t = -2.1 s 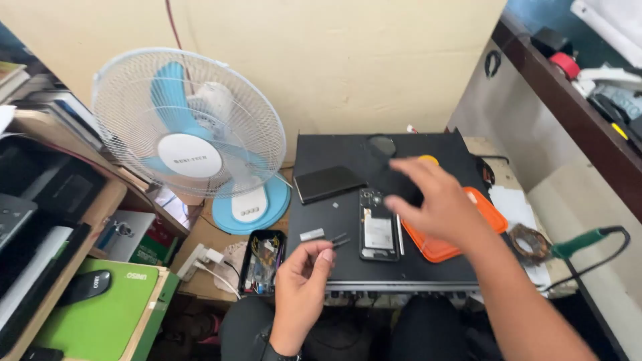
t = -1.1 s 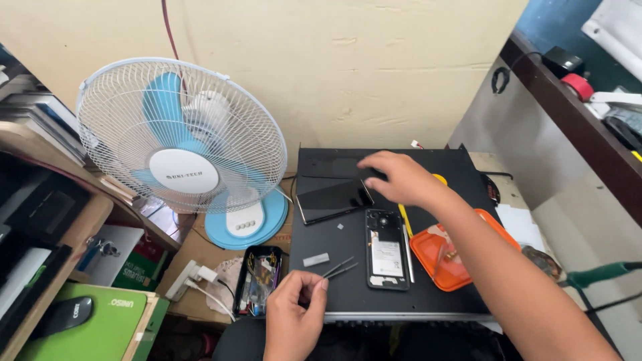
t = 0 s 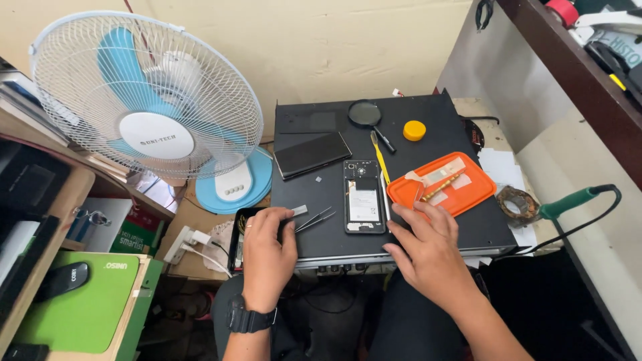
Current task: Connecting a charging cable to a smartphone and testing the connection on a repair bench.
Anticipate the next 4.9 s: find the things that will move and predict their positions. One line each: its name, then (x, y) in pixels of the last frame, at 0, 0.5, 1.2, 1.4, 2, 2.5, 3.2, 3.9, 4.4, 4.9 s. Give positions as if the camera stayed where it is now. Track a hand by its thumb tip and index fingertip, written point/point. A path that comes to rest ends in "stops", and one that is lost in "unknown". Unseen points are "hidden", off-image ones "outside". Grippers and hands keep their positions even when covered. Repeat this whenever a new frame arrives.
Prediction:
silver craft knife: (385, 199) (385, 199) (410, 225) (423, 238) (387, 243) (380, 246) (345, 261) (189, 254) (195, 250) hidden
translucent knife cap: (298, 211) (300, 212) (307, 216) (320, 228) (334, 240) (333, 244) (318, 270) hidden hidden hidden
left hand: (289, 224)/(292, 215) (294, 217)/(295, 209) (304, 225)/(302, 218) (315, 236)/(315, 226) (323, 247)/(332, 236) (322, 252)/(330, 241) (311, 278)/(314, 269) (228, 266)/(228, 270) (230, 241)/(232, 238) (227, 248)/(230, 243)
right hand: (387, 246)/(390, 226) (391, 263)/(394, 246) (431, 253)/(430, 247) (459, 246)/(458, 237) (424, 251)/(425, 236) (417, 252)/(415, 239) (368, 256)/(363, 242) (307, 286)/(303, 282) (327, 275)/(317, 268) (355, 262)/(348, 259)

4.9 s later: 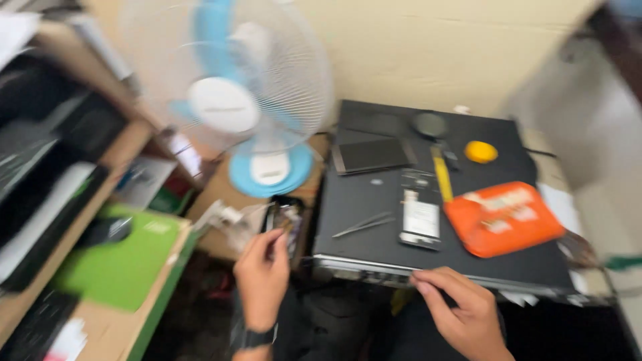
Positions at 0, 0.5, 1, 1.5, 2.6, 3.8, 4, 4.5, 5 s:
dark metal tweezers: (363, 226) (368, 225) (354, 209) (350, 205) stops
silver tweezers: (482, 231) (482, 231) (481, 228) (480, 225) (371, 218) stops
left hand: (279, 240)/(283, 235) (372, 235)/(368, 219) (359, 224)/(356, 215) (356, 217)/(351, 205) (345, 216)/(350, 205) stops
right hand: (421, 284)/(413, 279) (498, 271)/(493, 260) (456, 255)/(458, 246) (453, 246)/(458, 240) (374, 250)/(373, 249) (397, 244)/(427, 218) (398, 245)/(427, 220) stops

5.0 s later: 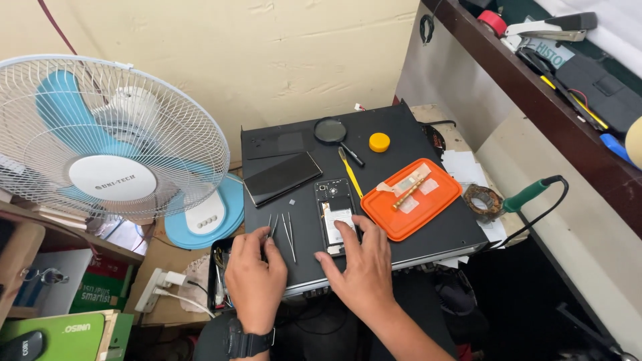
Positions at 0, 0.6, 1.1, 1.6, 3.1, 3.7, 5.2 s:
dark metal tweezers: (272, 225) (272, 225) (271, 225) (271, 226) (266, 249) stops
smartphone with exposed back: (337, 216) (336, 217) (336, 217) (335, 218) (326, 230) (183, 312) outside
left hand: (267, 243)/(269, 230) (267, 243)/(268, 229) (266, 244)/(267, 230) (267, 244)/(268, 231) (342, 255)/(327, 218) (186, 342)/(196, 276) outside
right hand: (320, 253)/(337, 225) (320, 253)/(336, 225) (320, 253)/(335, 227) (320, 255)/(342, 220) (362, 266)/(361, 241) (321, 335)/(309, 313) (287, 344)/(282, 344)

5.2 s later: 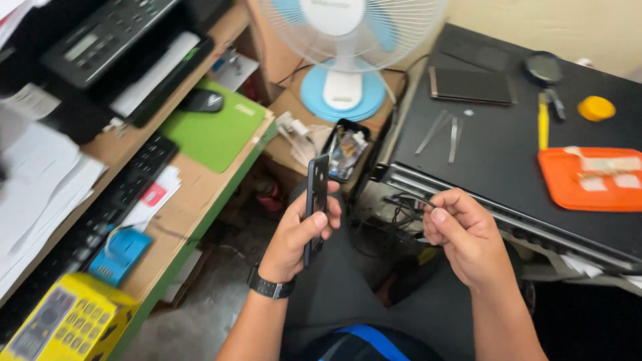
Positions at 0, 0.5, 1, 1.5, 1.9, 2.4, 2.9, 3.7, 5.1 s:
smartphone with exposed back: (317, 210) (405, 209) (575, 196) (585, 188) (563, 122) (547, 108) (540, 124) (528, 129) (527, 132)
black charging cable with display plug: (421, 202) (503, 244) (550, 216) (576, 187) (594, 192) (582, 194) (571, 192) (561, 199) (544, 207)
left hand: (325, 215)/(336, 185) (394, 199)/(444, 187) (609, 220)/(606, 180) (621, 209)/(621, 170) (577, 93)/(590, 105) (552, 86)/(537, 108) (523, 75)/(558, 89) (488, 90)/(548, 87) (482, 93)/(551, 88)
right hand: (437, 210)/(428, 208) (515, 262)/(510, 259) (561, 231)/(549, 207) (578, 202)/(572, 196) (596, 211)/(585, 202) (580, 215)/(590, 204) (570, 213)/(582, 199) (564, 220)/(578, 206) (544, 224)/(558, 207)

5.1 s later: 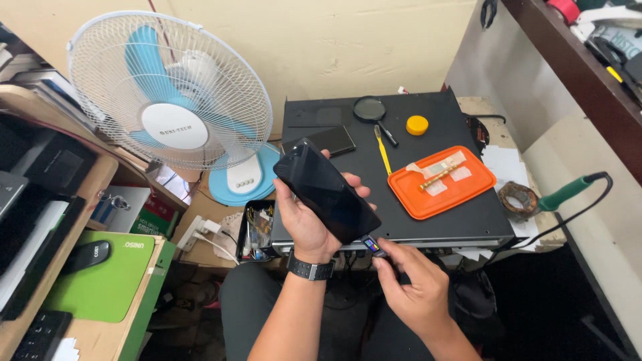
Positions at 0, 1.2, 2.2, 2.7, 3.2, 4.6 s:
smartphone with exposed back: (327, 193) (388, 212) (389, 219) (390, 218) (432, 196) (432, 129)
black charging cable with display plug: (371, 245) (343, 266) (348, 272) (350, 273) (382, 250) (365, 143)
left hand: (276, 180)/(328, 154) (385, 175)/(400, 218) (374, 174)/(406, 207) (371, 174)/(407, 201) (319, 282)/(325, 263) (229, 190)/(232, 178)
right hand: (379, 259)/(379, 242) (446, 180)/(428, 167) (431, 188)/(417, 176) (433, 189)/(423, 180) (484, 171)/(478, 162) (486, 142)/(483, 134)

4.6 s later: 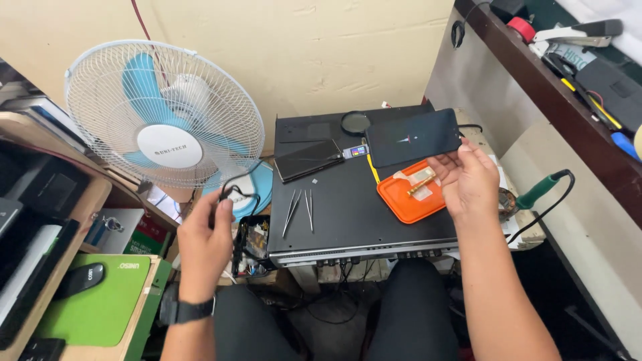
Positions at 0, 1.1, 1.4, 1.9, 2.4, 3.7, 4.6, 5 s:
smartphone with exposed back: (413, 137) (432, 177) (442, 167) (441, 165) (444, 166) (440, 166) (439, 163) (429, 166)
black charging cable with display plug: (353, 152) (379, 186) (388, 172) (389, 166) (387, 170) (386, 176) (381, 170) (376, 171)
orange plastic lid: (415, 193) (415, 193) (415, 193) (415, 193) (440, 184) (434, 187) stops
left hand: (227, 202)/(229, 191) (265, 244)/(270, 240) (281, 217)/(276, 218) (292, 215)/(280, 200) (415, 204)/(399, 190) (419, 228)/(409, 220) (383, 188)/(380, 179) (385, 179)/(380, 168)
right hand: (463, 148)/(460, 140) (478, 183)/(476, 184) (489, 175)/(486, 174) (487, 173)/(482, 172) (491, 175)/(485, 171) (487, 170)/(482, 167) (487, 166)/(482, 163) (476, 172)/(470, 169)

